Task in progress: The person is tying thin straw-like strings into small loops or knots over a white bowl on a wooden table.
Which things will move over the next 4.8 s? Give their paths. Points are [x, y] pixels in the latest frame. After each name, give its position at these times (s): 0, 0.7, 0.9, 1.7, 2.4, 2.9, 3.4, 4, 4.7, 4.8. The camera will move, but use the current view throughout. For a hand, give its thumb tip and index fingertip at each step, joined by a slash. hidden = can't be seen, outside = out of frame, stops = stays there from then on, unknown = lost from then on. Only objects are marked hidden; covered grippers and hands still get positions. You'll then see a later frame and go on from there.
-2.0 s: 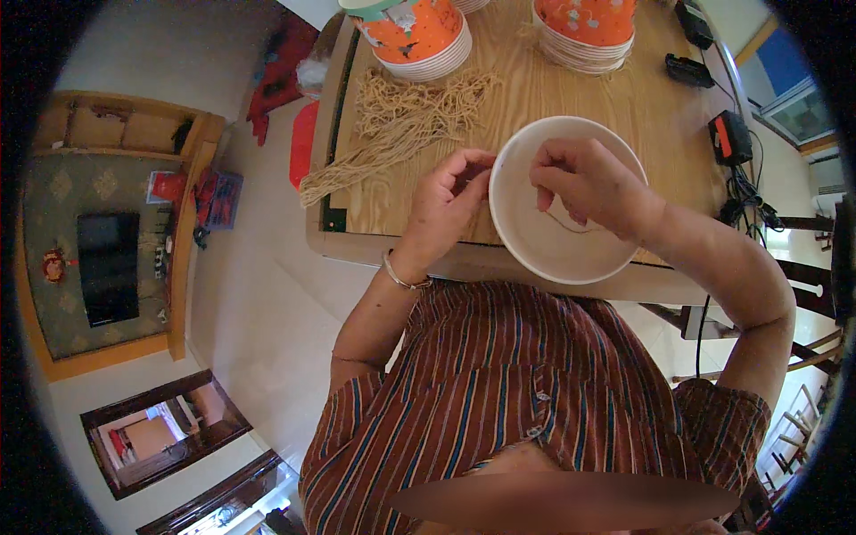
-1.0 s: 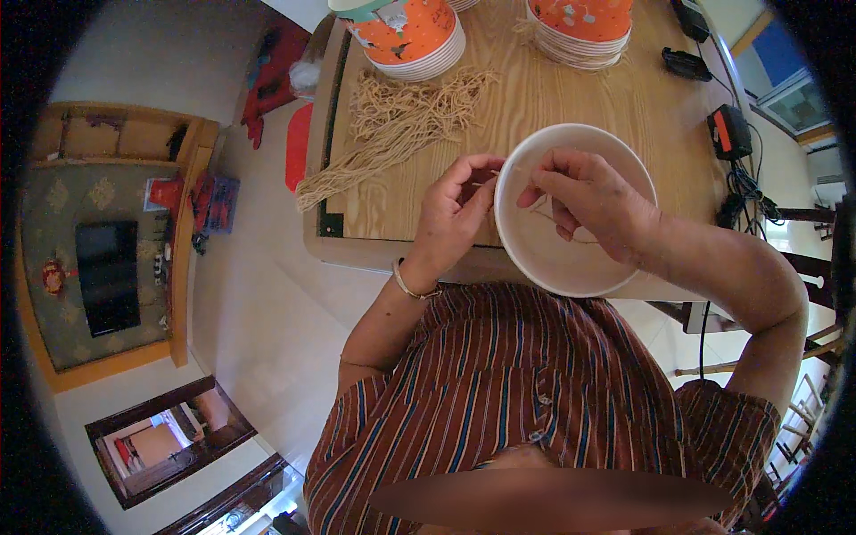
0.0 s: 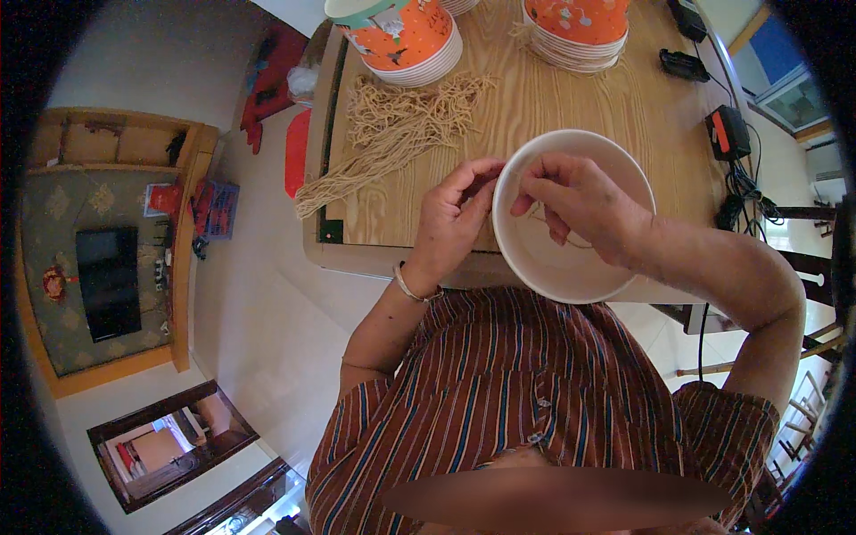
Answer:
thin tan twine string: [543, 221] [540, 219] [539, 220] [569, 242] [578, 243] [513, 186] [509, 182] [517, 175] [545, 221] [542, 222]
left hand: [495, 184]/[501, 166] [495, 184]/[502, 168] [491, 181]/[495, 165] [495, 184]/[500, 169] [460, 162]/[469, 154] [505, 186]/[486, 196] [495, 182]/[493, 183] [505, 177]/[502, 175] [499, 169]/[486, 162] [504, 180]/[489, 175]
right hand: [523, 190]/[523, 202] [521, 185]/[522, 203] [518, 181]/[520, 201] [518, 176]/[520, 198] [527, 183]/[531, 196] [523, 201]/[525, 199] [527, 194]/[528, 173] [541, 193]/[542, 176] [538, 174]/[541, 171] [538, 183]/[539, 182]

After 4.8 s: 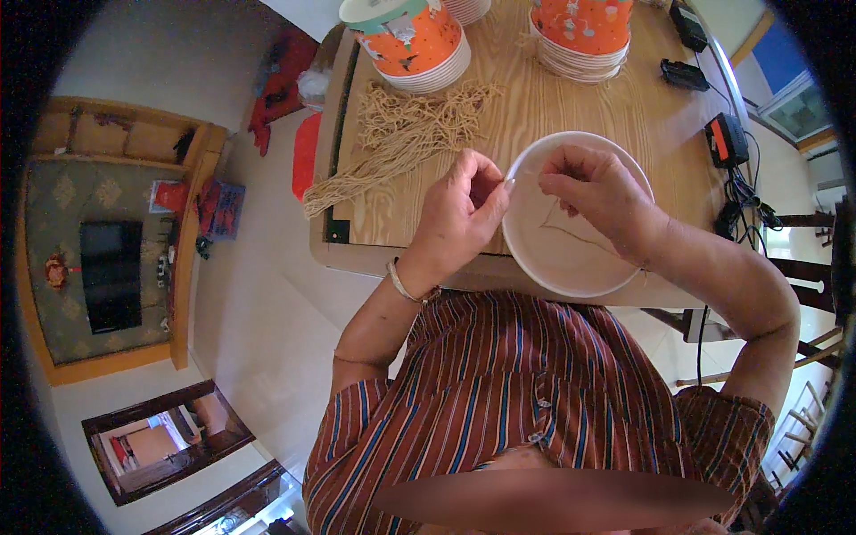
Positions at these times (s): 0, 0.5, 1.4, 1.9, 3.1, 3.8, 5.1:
paper bucket with white interior: [578, 214] [584, 220] [585, 209] [586, 210] [583, 210] [580, 208] [567, 195]
thin tan twine string: [544, 225] [540, 228] [547, 229] [547, 230] [545, 229] [496, 191] [530, 170]
left hand: [509, 184]/[494, 178] [509, 206]/[495, 208] [511, 212]/[499, 216] [513, 214]/[501, 217] [502, 206]/[505, 194] [452, 181]/[460, 183] [527, 164]/[528, 162]
right hand: [542, 186]/[543, 186] [534, 198]/[536, 202] [531, 206]/[530, 208] [529, 206]/[531, 209] [517, 199]/[516, 203] [530, 210]/[529, 216] [540, 214]/[510, 179]

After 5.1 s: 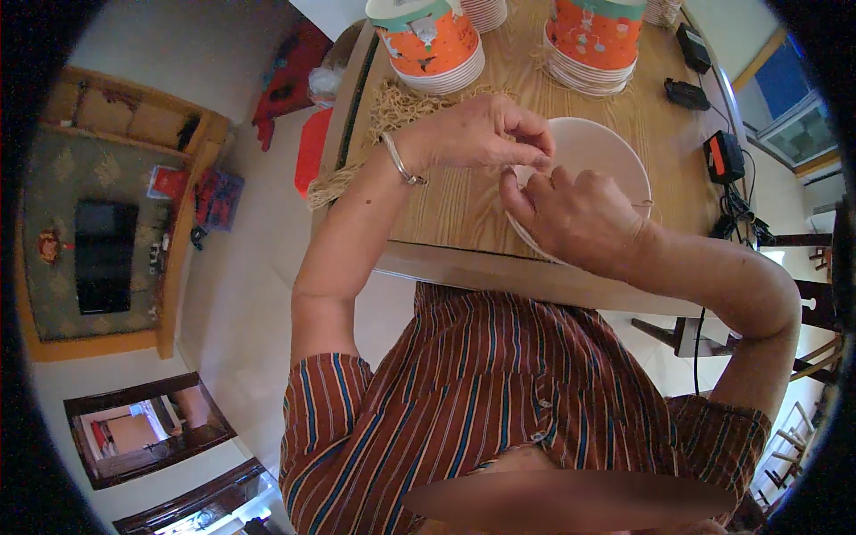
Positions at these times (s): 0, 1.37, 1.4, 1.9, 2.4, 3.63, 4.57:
thin tan twine string: [540, 170] [516, 171] [516, 171] [525, 177] [524, 173] [516, 159] [520, 167]
left hand: [538, 164]/[538, 163] [515, 205]/[522, 188] [517, 209]/[524, 194] [514, 210]/[533, 193] [526, 202]/[529, 193] [490, 192]/[488, 167] [507, 180]/[507, 169]
right hand: [547, 213]/[521, 177] [527, 178]/[530, 194] [526, 176]/[528, 192] [531, 172]/[535, 189] [525, 171]/[532, 188] [525, 166]/[532, 184] [526, 176]/[529, 181]

